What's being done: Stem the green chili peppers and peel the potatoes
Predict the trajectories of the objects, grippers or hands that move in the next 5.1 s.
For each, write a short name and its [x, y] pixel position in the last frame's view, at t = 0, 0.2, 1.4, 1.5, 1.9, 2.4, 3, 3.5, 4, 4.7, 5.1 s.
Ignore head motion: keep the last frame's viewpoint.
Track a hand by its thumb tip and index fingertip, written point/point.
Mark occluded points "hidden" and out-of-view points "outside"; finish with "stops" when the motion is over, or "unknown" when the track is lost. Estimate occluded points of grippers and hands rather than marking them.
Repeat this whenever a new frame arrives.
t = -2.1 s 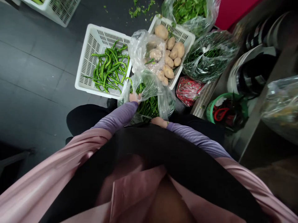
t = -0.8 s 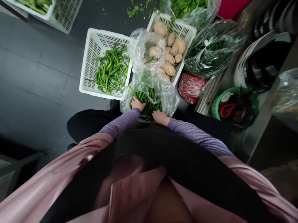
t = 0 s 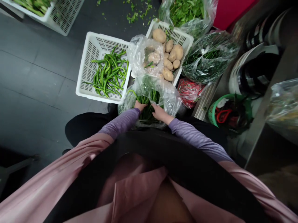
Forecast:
clear plastic bag of green chilies: [151, 101] [149, 101] [146, 114] [146, 114] [146, 114] [146, 114] [146, 114] [146, 114] [146, 114] [146, 114] [140, 114]
bunch of long green chilies: [142, 100] [141, 99] [136, 85] [137, 90] [138, 92] [123, 85] [122, 88] [112, 78] [125, 85] [133, 97] [119, 83]
right hand: [153, 112]/[151, 105] [153, 103]/[153, 90] [142, 106]/[142, 94] [142, 104]/[141, 96] [141, 101]/[140, 98] [144, 108]/[147, 107] [137, 108]/[143, 111] [144, 106]/[148, 104] [136, 102]/[139, 102] [143, 120]/[144, 119] [140, 121]/[142, 119]

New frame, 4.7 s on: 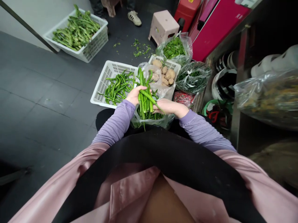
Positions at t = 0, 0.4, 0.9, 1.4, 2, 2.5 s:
clear plastic bag of green chilies: [152, 114] [149, 111] [148, 108] [146, 114] stops
bunch of long green chilies: [145, 95] [135, 87] [126, 82] [128, 83] [131, 85] [133, 87]
left hand: [145, 84]/[146, 83] [130, 74]/[130, 76] [120, 70]/[117, 72] unknown
right hand: [151, 112]/[152, 112] [149, 116]/[149, 116] [151, 112]/[155, 111] [143, 107]/[147, 107] [138, 109]/[143, 108] [148, 96]/[151, 99]

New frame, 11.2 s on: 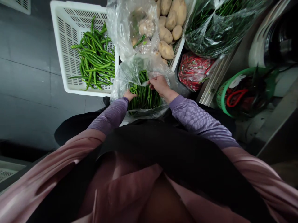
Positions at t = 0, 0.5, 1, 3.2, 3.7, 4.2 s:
clear plastic bag of green chilies: [143, 89] [144, 88] [142, 90] [139, 110] stops
bunch of long green chilies: hidden [133, 91] [117, 85] hidden [97, 108] [103, 108]
right hand: [148, 79]/[147, 81] [148, 79]/[148, 79] [151, 98]/[148, 91] unknown

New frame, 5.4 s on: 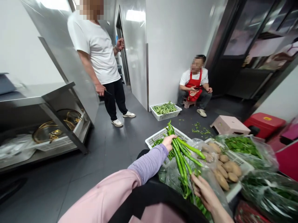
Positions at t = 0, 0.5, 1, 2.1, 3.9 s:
bunch of long green chilies: [180, 151] [182, 144] [180, 138] [186, 147] [181, 136]
left hand: [180, 134]/[174, 135] [182, 135]/[182, 132] [179, 124]/[179, 126] [182, 128]/[183, 130] [179, 126]/[179, 127]
right hand: [188, 176]/[190, 180] [208, 166]/[210, 171] [199, 168]/[200, 171] [202, 162]/[201, 168] [200, 165]/[202, 175]

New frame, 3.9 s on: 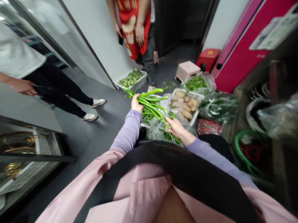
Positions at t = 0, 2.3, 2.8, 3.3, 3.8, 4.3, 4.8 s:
clear plastic bag of green chilies: [167, 133] [170, 130] [174, 128] [174, 130] [175, 130] [174, 130] hidden
bunch of long green chilies: [148, 103] [138, 107] hidden hidden hidden hidden hidden
small handful of green chilies: hidden hidden hidden hidden hidden [161, 121] [148, 113]
left hand: [143, 94]/[144, 96] [136, 101]/[134, 101] [168, 122]/[167, 120] [163, 142]/[162, 144] [169, 140]/[172, 143] [161, 125]/[162, 124] [149, 110]/[148, 111]
right hand: [164, 119]/[169, 124] [171, 132]/[172, 133] [170, 148]/[168, 149] [172, 152]/[170, 153] [175, 151]/[172, 153] [172, 144]/[173, 145] unknown

